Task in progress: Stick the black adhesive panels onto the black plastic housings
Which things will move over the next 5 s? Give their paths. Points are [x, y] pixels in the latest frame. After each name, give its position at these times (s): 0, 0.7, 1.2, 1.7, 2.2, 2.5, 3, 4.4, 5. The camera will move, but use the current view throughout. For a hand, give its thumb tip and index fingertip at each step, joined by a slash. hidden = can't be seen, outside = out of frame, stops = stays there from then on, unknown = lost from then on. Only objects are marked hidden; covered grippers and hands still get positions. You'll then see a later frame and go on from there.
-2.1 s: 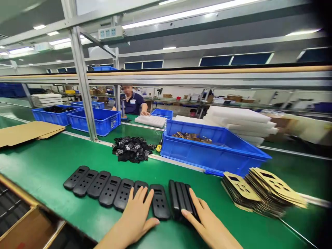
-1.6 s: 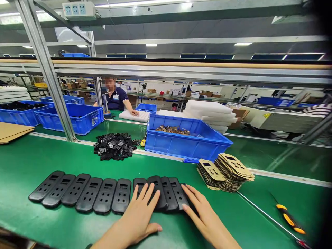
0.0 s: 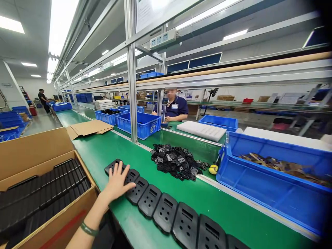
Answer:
handful of black button pads: hidden [158, 152] [158, 152] [161, 172] [168, 216] [169, 218] [168, 218] [155, 231] [158, 227]
black button pad: hidden hidden hidden hidden [156, 198] [157, 198] [149, 197] [111, 168] [112, 168]
left hand: [135, 185]/[130, 167] [124, 177]/[116, 167] [122, 175]/[115, 169] [119, 177]/[119, 169] [157, 196]/[159, 194] [156, 196]/[158, 195] [150, 193]/[145, 192] [113, 169]/[111, 168] [114, 168]/[113, 167]

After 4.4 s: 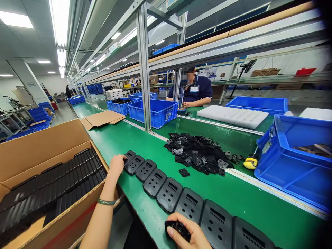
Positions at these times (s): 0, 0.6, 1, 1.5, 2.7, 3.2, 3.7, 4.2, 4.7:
handful of black button pads: [178, 230] [181, 227] [181, 227] [187, 226] [186, 226] [186, 225] [187, 226] [186, 226] [184, 221]
black button pad: hidden hidden hidden [178, 216] [132, 165] stops
left hand: [127, 160]/[125, 158] [128, 159]/[127, 157] [128, 158]/[127, 157] [181, 223]/[182, 214] [130, 165]/[134, 161] [132, 166]/[136, 164] [132, 169]/[137, 165] [143, 172]/[147, 167] [169, 198]/[167, 199]
right hand: [166, 224]/[169, 231] [168, 218]/[171, 226] [169, 219]/[171, 225] [174, 217]/[173, 218] [172, 218]/[169, 217] [172, 217]/[171, 216] [171, 219]/[169, 213] stops

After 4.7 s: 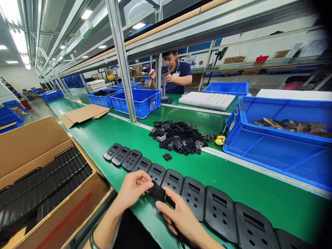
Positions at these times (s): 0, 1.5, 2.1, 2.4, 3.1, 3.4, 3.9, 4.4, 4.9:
handful of black button pads: [166, 200] [169, 203] [169, 204] [169, 204] [170, 204] [173, 211] [178, 227] stops
black button pad: [155, 189] [130, 162] stops
black button pad: hidden [160, 194] [138, 170] [137, 170] [137, 172] hidden hidden hidden hidden
left hand: [153, 182]/[151, 184] [156, 194]/[159, 192] [138, 171]/[139, 166] [143, 172]/[140, 166] [141, 174]/[143, 170] [142, 175]/[148, 170] [153, 176]/[152, 177] [153, 177]/[149, 182] [151, 178]/[152, 176]
right hand: [154, 201]/[156, 196] [155, 200]/[156, 195] [154, 201]/[153, 194] [155, 201]/[154, 194] [154, 199]/[154, 196] [172, 180]/[156, 185] [168, 184]/[154, 184] [162, 188]/[150, 193] [161, 188]/[151, 194]

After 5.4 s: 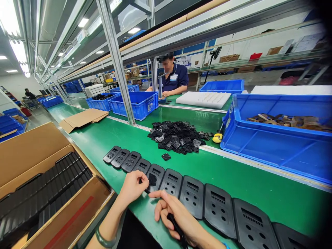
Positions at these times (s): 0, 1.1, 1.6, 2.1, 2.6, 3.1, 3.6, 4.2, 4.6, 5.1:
black button pad: hidden hidden hidden [150, 165] [150, 182] [160, 182] [170, 184] [169, 186] [170, 186] [191, 199]
black button pad: hidden hidden hidden hidden [186, 182] [191, 184] [189, 198] stops
left hand: [145, 181]/[148, 185] [168, 168]/[168, 166] [161, 162]/[163, 162] [149, 162]/[150, 161] [157, 180]/[156, 177] [163, 189]/[167, 182] [174, 190]/[173, 178] [172, 192]/[176, 183] [169, 188]/[175, 183] [180, 201]/[186, 189]

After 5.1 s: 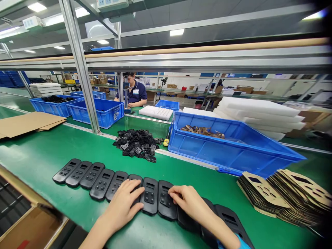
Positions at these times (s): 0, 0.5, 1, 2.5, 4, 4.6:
black plastic housing: [233, 225] [233, 225] [233, 225] [233, 225] [236, 233] [216, 221]
black button pad: hidden hidden hidden outside [177, 205] [177, 205]
left hand: [140, 203]/[146, 190] [147, 200]/[156, 200] [146, 200]/[152, 198] [146, 199]/[151, 197] [145, 200]/[151, 198] [155, 215]/[153, 192]
right hand: [171, 192]/[168, 197] [172, 206]/[163, 204] [154, 165]/[155, 165] outside [220, 216]/[218, 203] [193, 189]/[191, 183]

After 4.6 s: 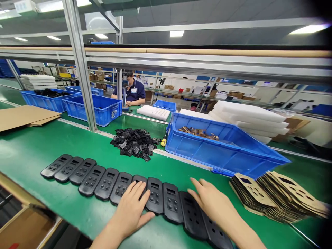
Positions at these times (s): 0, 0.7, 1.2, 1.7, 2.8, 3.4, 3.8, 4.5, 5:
black plastic housing: [217, 232] [217, 232] [217, 232] [217, 232] hidden hidden hidden [222, 234] [226, 238]
black button pad: hidden [185, 181] [193, 219] [194, 218] hidden hidden hidden [190, 211] [190, 211]
black button pad: hidden hidden hidden hidden hidden hidden [196, 191] [212, 223] [218, 231]
left hand: [152, 214]/[151, 192] [148, 207]/[150, 194] [148, 208]/[149, 196] [148, 207]/[149, 196] [157, 214]/[153, 196] unknown
right hand: [190, 189]/[188, 183] [186, 183]/[183, 182] [199, 233]/[188, 216] [196, 220]/[189, 212] [153, 171]/[149, 170] unknown

